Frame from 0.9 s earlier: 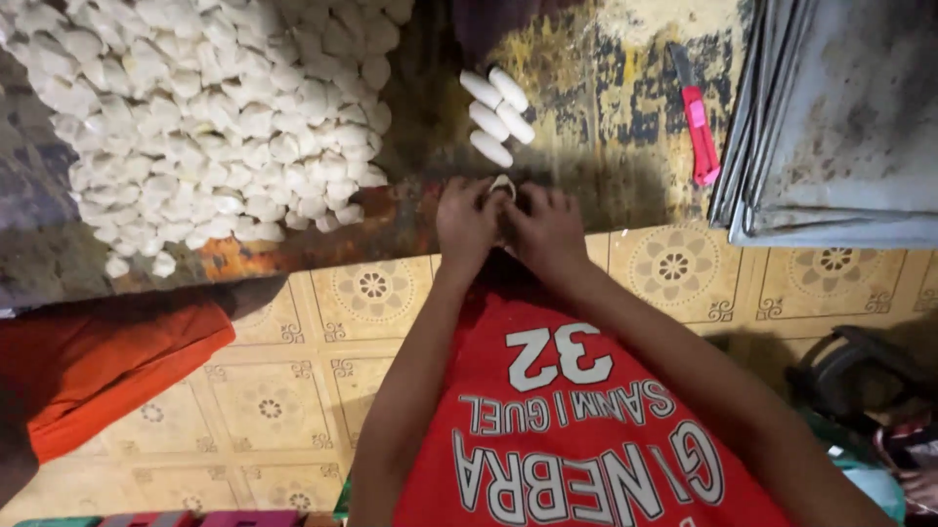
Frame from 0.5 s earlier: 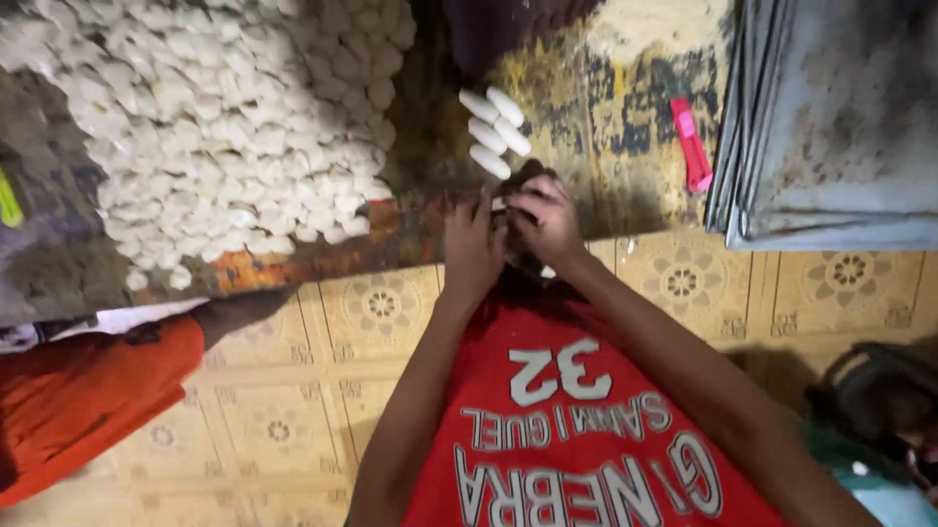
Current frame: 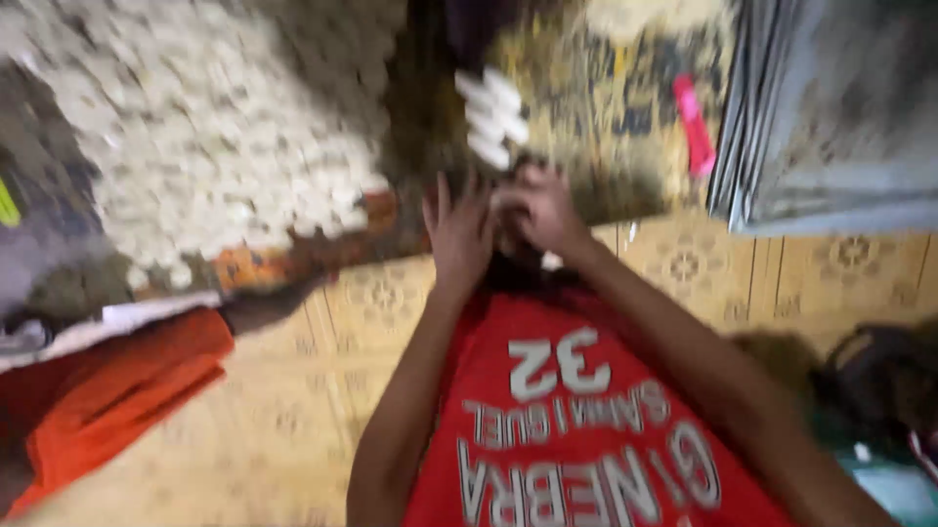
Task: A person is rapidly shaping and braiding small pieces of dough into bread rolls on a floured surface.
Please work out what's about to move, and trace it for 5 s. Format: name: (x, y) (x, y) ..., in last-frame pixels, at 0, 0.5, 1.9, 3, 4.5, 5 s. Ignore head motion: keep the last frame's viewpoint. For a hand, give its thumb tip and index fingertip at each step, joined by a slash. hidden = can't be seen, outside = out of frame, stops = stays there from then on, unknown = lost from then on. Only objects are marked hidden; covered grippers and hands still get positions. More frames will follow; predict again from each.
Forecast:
small white dough roll: (498, 199) (499, 211) (550, 186) stops
pink utility knife: (692, 119) (692, 119) (692, 119) (563, 207) (552, 201) (547, 243)
left hand: (499, 210)/(494, 187) (502, 215)/(492, 199) (468, 164)/(459, 136) (540, 167)/(543, 131) (536, 159)/(531, 124) (531, 165)/(531, 134)
right hand: (508, 211)/(500, 194) (515, 212)/(506, 196) (641, 168)/(647, 157) (568, 231)/(575, 200) (551, 212)/(549, 170) (549, 233)/(542, 189)

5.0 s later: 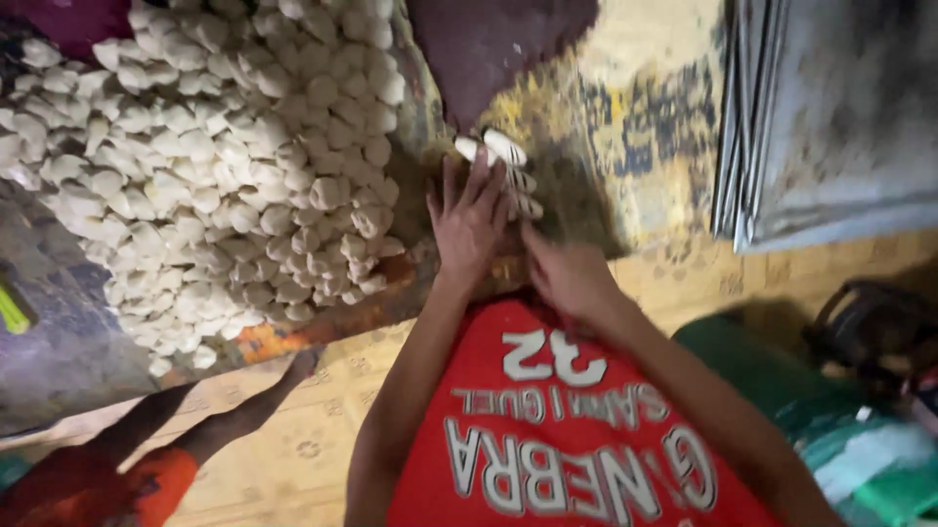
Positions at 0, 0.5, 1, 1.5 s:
pink utility knife: (533, 261) (521, 244) (521, 256) (503, 217)
left hand: (508, 189)/(505, 160) (500, 196)/(495, 165) (495, 190)/(489, 161) (486, 183)/(480, 154)
right hand: (530, 257)/(520, 214) (514, 233)/(507, 195) (511, 239)/(502, 202) (495, 207)/(490, 170)

